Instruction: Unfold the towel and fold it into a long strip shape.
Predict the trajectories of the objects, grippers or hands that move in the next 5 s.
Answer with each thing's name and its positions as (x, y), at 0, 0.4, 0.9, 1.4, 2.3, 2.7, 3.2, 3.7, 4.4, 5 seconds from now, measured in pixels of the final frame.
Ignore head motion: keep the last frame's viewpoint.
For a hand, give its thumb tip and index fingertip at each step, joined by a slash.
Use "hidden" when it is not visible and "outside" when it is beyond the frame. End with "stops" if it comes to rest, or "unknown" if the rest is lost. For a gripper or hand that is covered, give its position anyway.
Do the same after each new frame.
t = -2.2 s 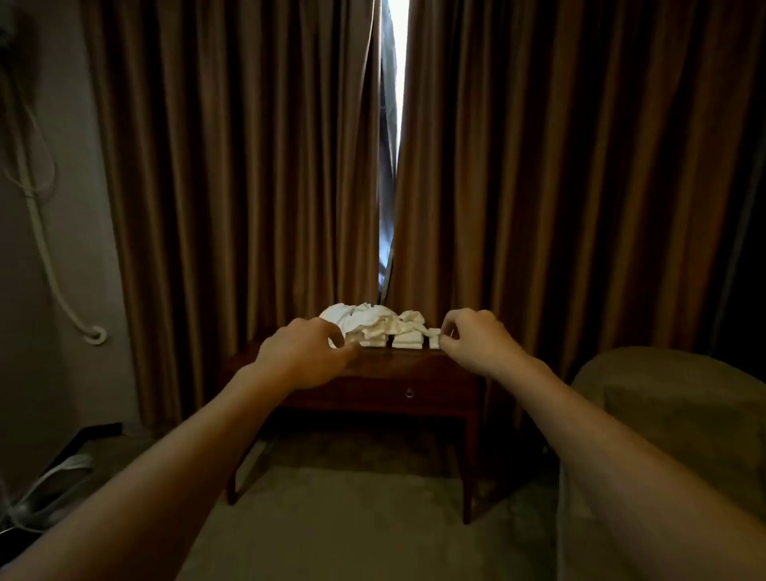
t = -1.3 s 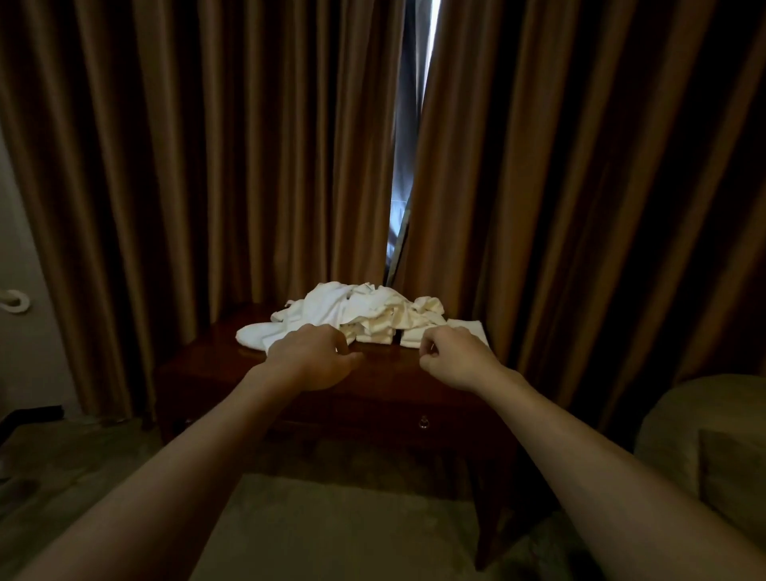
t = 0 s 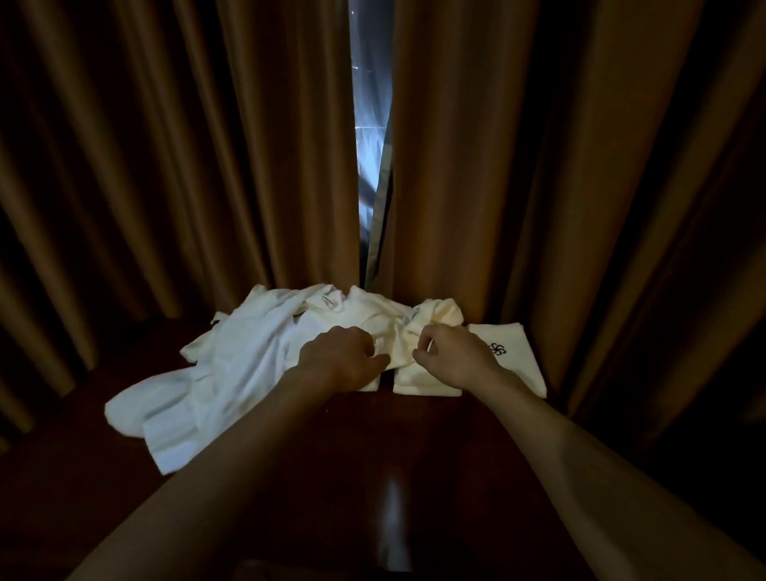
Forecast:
white hand towel with dark flower embroidery: (395, 328) (395, 328) (395, 328) (414, 316) (445, 347) (442, 369) (430, 481) (430, 501) (397, 485) (408, 476)
left hand: (391, 353)/(373, 353) (393, 320)/(380, 304) (409, 316)/(399, 304) (401, 324)/(388, 299) (420, 321)/(417, 315) (412, 329)/(413, 333) (430, 458)/(415, 452) (378, 521)/(372, 451) (337, 489)/(314, 483) (356, 504)/(331, 477)
right hand: (415, 349)/(420, 352) (411, 330)/(417, 325) (416, 329)/(423, 294) (431, 281)/(431, 287) (467, 326)/(461, 312) (477, 342)/(467, 326) (443, 459)/(445, 448) (483, 457)/(492, 455) (478, 465)/(482, 446) (538, 524)/(531, 515)

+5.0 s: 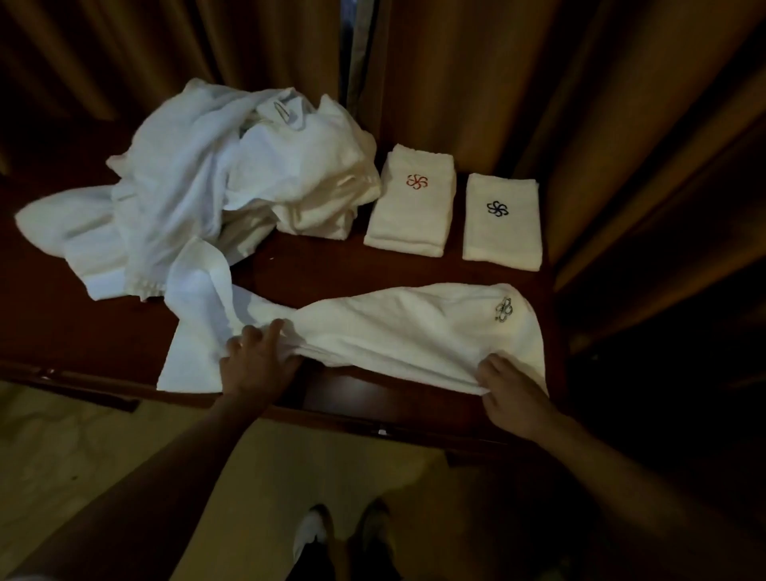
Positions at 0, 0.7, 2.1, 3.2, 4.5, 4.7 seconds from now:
white hand towel with dark flower embroidery: (365, 333) (372, 340) (375, 324) (375, 364) (366, 351) (367, 345)
left hand: (302, 355)/(279, 325) (340, 366)/(333, 350) (289, 324)/(293, 287) (312, 322)/(306, 290) (258, 359)/(253, 331) (307, 317)/(293, 299)
right hand: (488, 394)/(483, 387) (446, 384)/(450, 386) (428, 376)/(433, 342) (392, 334)/(413, 304) (355, 351)/(383, 325) (346, 359)/(373, 332)

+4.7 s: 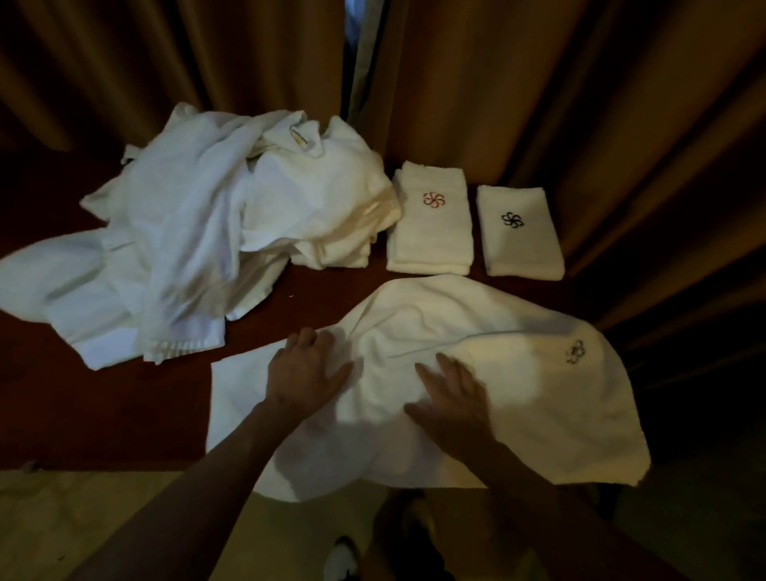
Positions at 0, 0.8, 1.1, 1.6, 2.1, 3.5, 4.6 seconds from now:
white hand towel with dark flower embroidery: (419, 383) (450, 393) (451, 395) (469, 385) (477, 394) (484, 399) (440, 384)
left hand: (353, 362)/(329, 341) (454, 291)/(421, 281) (494, 293)/(456, 297) (508, 268)/(518, 247) (554, 305)/(522, 265) (507, 387)/(478, 347) (402, 333)/(374, 311)
right hand: (402, 404)/(418, 366) (475, 418)/(478, 378) (487, 396)/(498, 363) (475, 399)/(479, 364) (499, 383)/(515, 356) (510, 377)/(522, 356) (457, 370)/(482, 328)

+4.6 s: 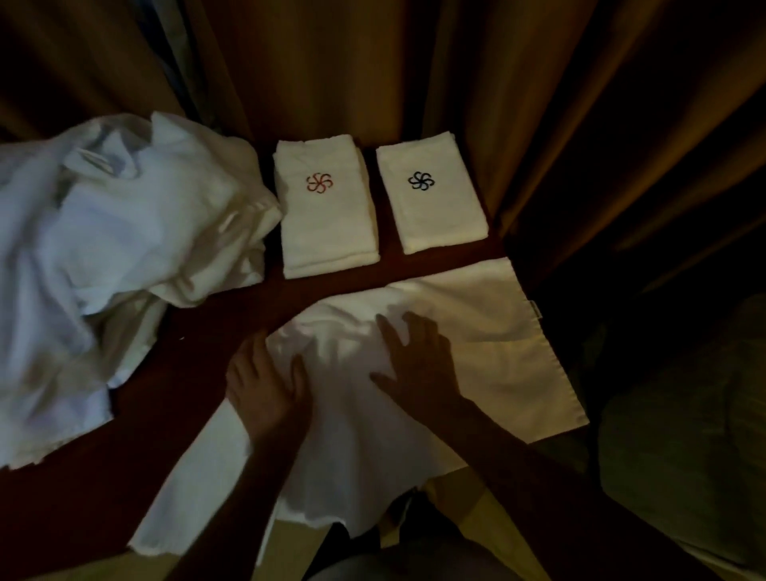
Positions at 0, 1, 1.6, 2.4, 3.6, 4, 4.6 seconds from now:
white hand towel with dark flower embroidery: (353, 401) (329, 410) (348, 413) (342, 416) (339, 405) stops
left hand: (296, 359)/(262, 339) (287, 385)/(277, 357) (287, 414)/(267, 379) (292, 401)/(251, 359) (105, 408)/(118, 411) (123, 401)/(105, 381) (138, 417)/(117, 394)
right hand: (374, 377)/(392, 324) (403, 355)/(414, 342) (495, 324)/(526, 307) (359, 393)/(361, 348) (355, 377)/(353, 354) (362, 361)/(364, 352) (364, 392)/(374, 372)

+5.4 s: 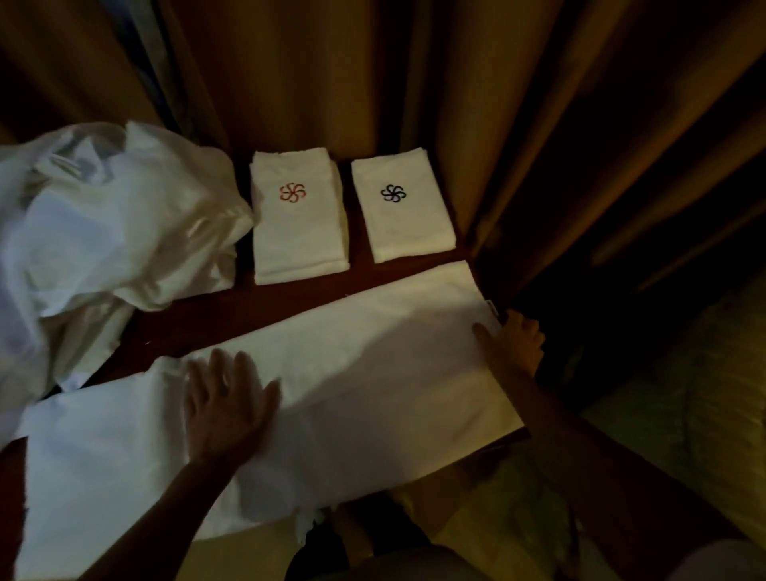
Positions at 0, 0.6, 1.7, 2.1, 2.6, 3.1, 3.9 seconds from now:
white hand towel with dark flower embroidery: (293, 413) (316, 409) (309, 408) (326, 407) (311, 409) (273, 411) (256, 413)
left hand: (273, 383)/(238, 352) (339, 370)/(307, 338) (387, 327)/(363, 296) (295, 359)/(272, 333) (176, 405)/(146, 382) (101, 398)/(73, 374) (216, 407)/(200, 374)
right hand: (476, 327)/(509, 317) (494, 314)/(502, 312) (400, 305)/(399, 280) (410, 316)/(410, 291) (315, 346)/(320, 312) (259, 358)/(271, 325) (428, 309)/(446, 296)

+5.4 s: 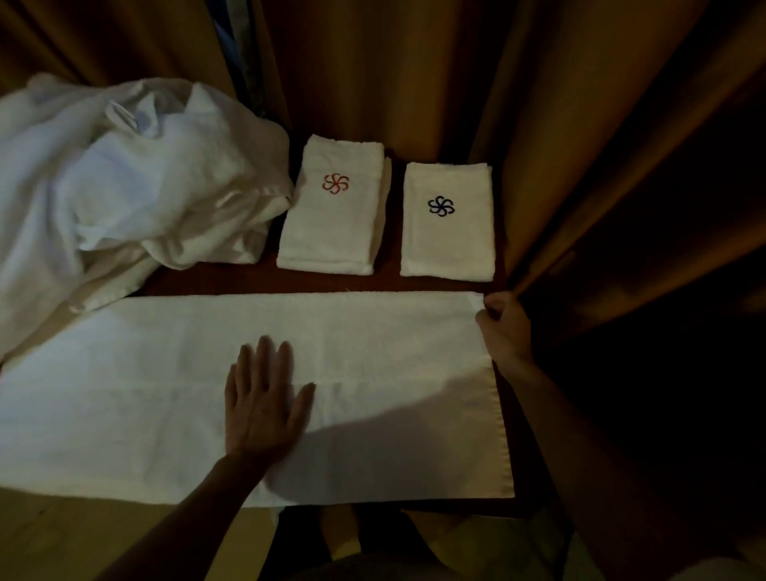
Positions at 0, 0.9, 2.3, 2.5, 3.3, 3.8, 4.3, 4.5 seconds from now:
white hand towel with dark flower embroidery: (269, 398) (297, 400) (269, 396) (271, 399) (274, 401) (286, 402) (302, 407) (302, 406)
left hand: (307, 387)/(281, 344) (328, 378)/(319, 348) (75, 346)/(62, 376) (76, 358)/(57, 381) (200, 390)/(195, 351) (265, 402)/(270, 370) (322, 420)/(318, 387) (313, 421)/(309, 390)
right hand: (481, 311)/(483, 301) (373, 345)/(387, 314) (324, 395)/(311, 379) (324, 388)/(315, 375) (313, 393)/(322, 371) (421, 375)/(423, 367) (429, 386)/(425, 381) (454, 385)/(454, 382)

